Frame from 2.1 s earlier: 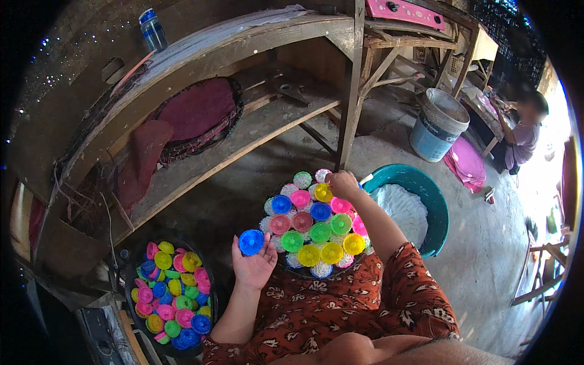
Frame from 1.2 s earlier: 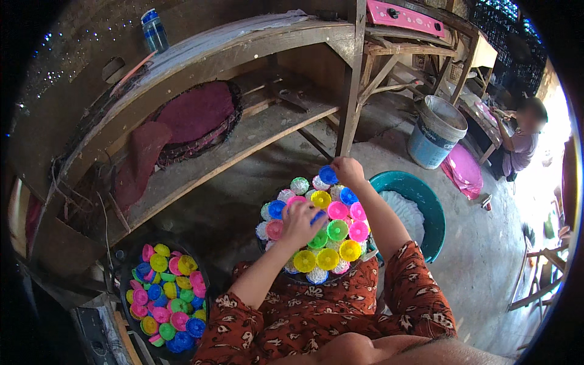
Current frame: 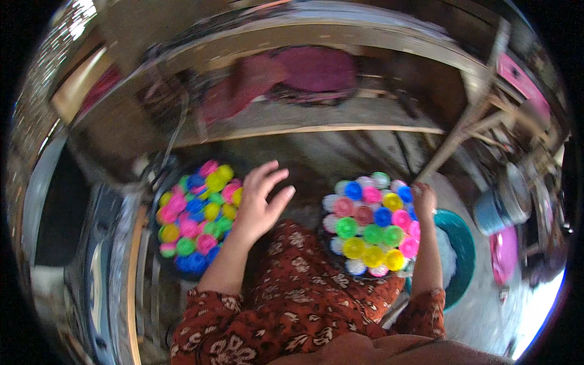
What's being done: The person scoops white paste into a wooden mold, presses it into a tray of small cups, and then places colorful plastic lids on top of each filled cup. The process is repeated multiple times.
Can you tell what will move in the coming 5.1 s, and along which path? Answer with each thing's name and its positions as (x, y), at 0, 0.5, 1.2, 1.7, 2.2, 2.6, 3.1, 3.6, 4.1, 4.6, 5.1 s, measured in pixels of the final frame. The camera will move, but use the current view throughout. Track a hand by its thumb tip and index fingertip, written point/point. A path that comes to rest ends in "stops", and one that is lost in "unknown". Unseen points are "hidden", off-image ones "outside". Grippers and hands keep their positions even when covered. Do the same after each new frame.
yellow plastic cup: hidden hidden (289, 212) (278, 248) (351, 163) (390, 185) stops
yellow plastic cup: hidden hidden hidden hidden (288, 257) (289, 252) (305, 244) (352, 169) (376, 167) (370, 179) (371, 178)
yellow plastic cup: hidden hidden hidden hidden (300, 266) (300, 260) (311, 252) hidden hidden hidden hidden
left hand: (287, 195)/(281, 177) (247, 193)/(239, 186) (281, 190)/(294, 196) (266, 227)/(287, 228) (283, 240)/(301, 249) (283, 236)/(300, 243) (295, 222)/(314, 226) (222, 191)/(220, 180) (370, 204)/(368, 200) (368, 213)/(364, 207) (360, 181)/(356, 178)
right hand: (413, 190)/(415, 186) (369, 233)/(371, 223) (295, 203)/(294, 193) (277, 235)/(276, 230) (362, 163)/(362, 163) (400, 182)/(400, 181) (304, 240)/(299, 231) (356, 161)/(357, 160) (386, 160)/(385, 160) (380, 177)/(379, 176) (376, 188)/(381, 187)

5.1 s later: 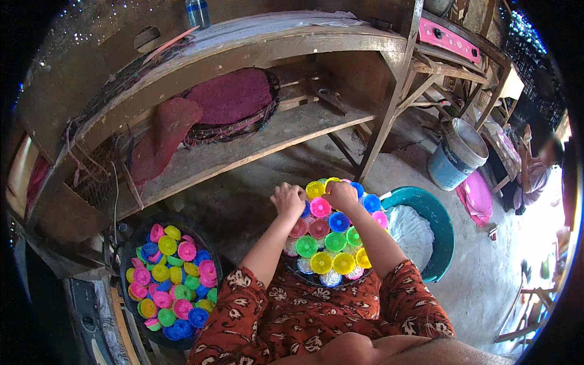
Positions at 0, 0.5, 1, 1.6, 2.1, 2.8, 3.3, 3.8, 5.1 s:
round tray of colorful cups: (332, 233) (332, 233) (332, 233) (332, 233) (333, 233) (334, 233) (332, 232) (313, 243) (313, 241)
left hand: (306, 194)/(300, 193) (308, 192)/(299, 195) (304, 191)/(297, 192) (261, 225)/(256, 222) (265, 245)/(279, 243) (278, 238)/(293, 230) (283, 234)/(297, 226) (276, 256)/(291, 248) (315, 260)/(315, 256)
right hand: (324, 196)/(329, 192) (328, 200)/(328, 198) (326, 199)/(328, 195) (398, 268)/(397, 268) (370, 268)/(369, 261) (383, 315)/(382, 312) (380, 295)/(379, 292) (367, 288)/(368, 285) (385, 306)/(387, 303)

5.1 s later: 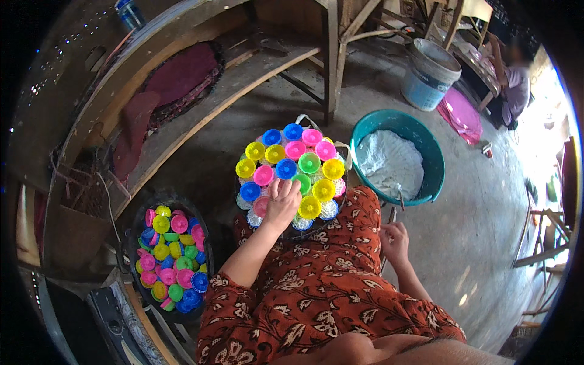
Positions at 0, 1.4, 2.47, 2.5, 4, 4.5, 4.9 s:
wooden dough press: (388, 234) (389, 236) (391, 224) (387, 232) (196, 178) (207, 190) (322, 164)
wooden-handled spatula: (401, 197) (401, 197) hidden hidden (423, 187) (399, 192) (422, 169)
left hand: (295, 198)/(294, 194) (282, 190)/(285, 184) (377, 210)/(375, 209) (376, 212)/(375, 211) (154, 192)/(161, 176) (179, 195)/(174, 180) (317, 174)/(312, 151)
right hand: (382, 234)/(383, 229) (376, 259)/(388, 257) (396, 192)/(408, 169) (396, 202)/(406, 183) (421, 194)/(423, 195) (399, 200)/(400, 199) (430, 181)/(429, 182)

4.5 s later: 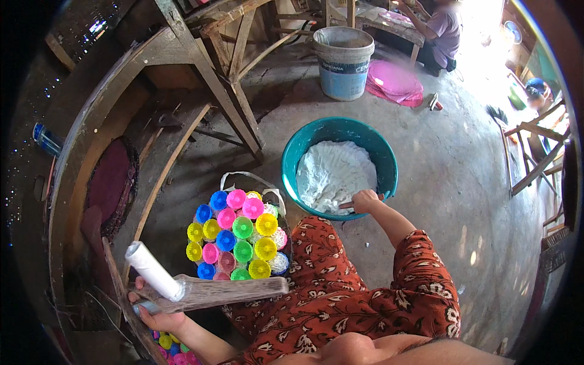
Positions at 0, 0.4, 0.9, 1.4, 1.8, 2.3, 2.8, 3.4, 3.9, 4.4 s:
wooden dough press: (160, 297) (215, 260) (296, 199) (270, 191) (280, 186) (299, 197) (323, 177) (305, 168) (305, 167) (220, 194)
wooden-handled spatula: (351, 203) (356, 177) (345, 128) (309, 134) (324, 128) (329, 157) (352, 141) (344, 150) (344, 148) hidden
left hand: (141, 309)/(134, 297) (236, 253)/(222, 234) (299, 190)/(289, 164) (282, 173)/(278, 157) (279, 172)/(275, 160) (300, 177)/(300, 166) (323, 165)/(315, 150) (296, 152)/(289, 146) (296, 152)/(288, 146) (216, 189)/(211, 178)
right hand: (358, 207)/(359, 205) (374, 185)/(376, 183) (375, 141)/(363, 121) (348, 149)/(354, 148) (374, 139)/(393, 133) (354, 176)/(358, 171) (366, 165)/(371, 165) (356, 176)/(367, 168) (355, 172)/(368, 164) (347, 179)/(342, 169)

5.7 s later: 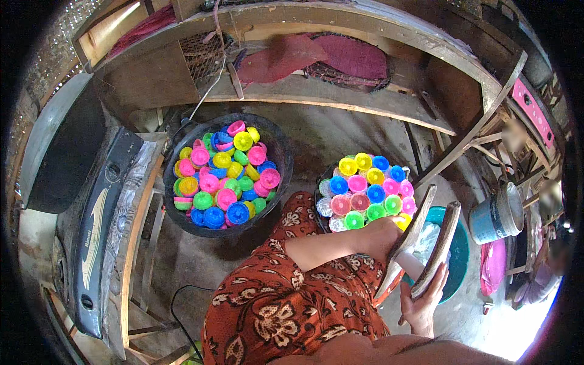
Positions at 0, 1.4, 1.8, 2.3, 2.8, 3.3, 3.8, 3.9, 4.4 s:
wooden dough press: (418, 253) (445, 275) (435, 277) (431, 279) (428, 279) (422, 260) (461, 270) (459, 272) (451, 278)
left hand: (397, 260)/(406, 250) (346, 235)/(351, 229) (325, 205)/(318, 204) (328, 203)/(318, 203) (328, 203)/(320, 202) (398, 171)/(418, 176) (401, 227)/(399, 219) (391, 231)/(390, 223) (386, 229)/(388, 219)
right hand: (407, 286)/(444, 264) (439, 316)/(421, 287) (430, 316)/(414, 288) (426, 319)/(411, 291) (421, 319)/(407, 292) (422, 305)/(405, 280) (462, 310)/(438, 279) (459, 312)/(436, 281) (450, 315)/(428, 286)

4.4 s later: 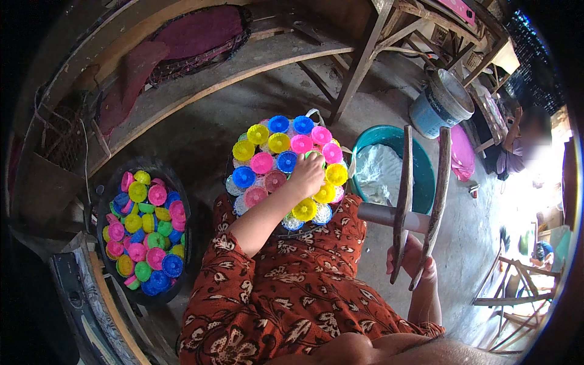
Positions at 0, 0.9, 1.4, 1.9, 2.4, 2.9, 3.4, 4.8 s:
wooden dough press: (416, 217) (371, 210) (354, 177) (341, 174) (345, 175) (343, 174) (334, 168) (321, 198)
left hand: (322, 185)/(318, 174) (312, 115)/(382, 95) (283, 101)/(323, 95) (268, 107)/(300, 104) (276, 110)/(304, 113) (275, 108)/(303, 113) (263, 91)/(298, 89) (247, 131)/(277, 128)
right hand: (434, 263)/(395, 233) (420, 241)/(361, 240) (390, 191)/(366, 202) (371, 189)/(361, 206) (371, 193)/(367, 206) (367, 196)/(368, 206) (355, 193)/(357, 192) (350, 213)/(353, 226)

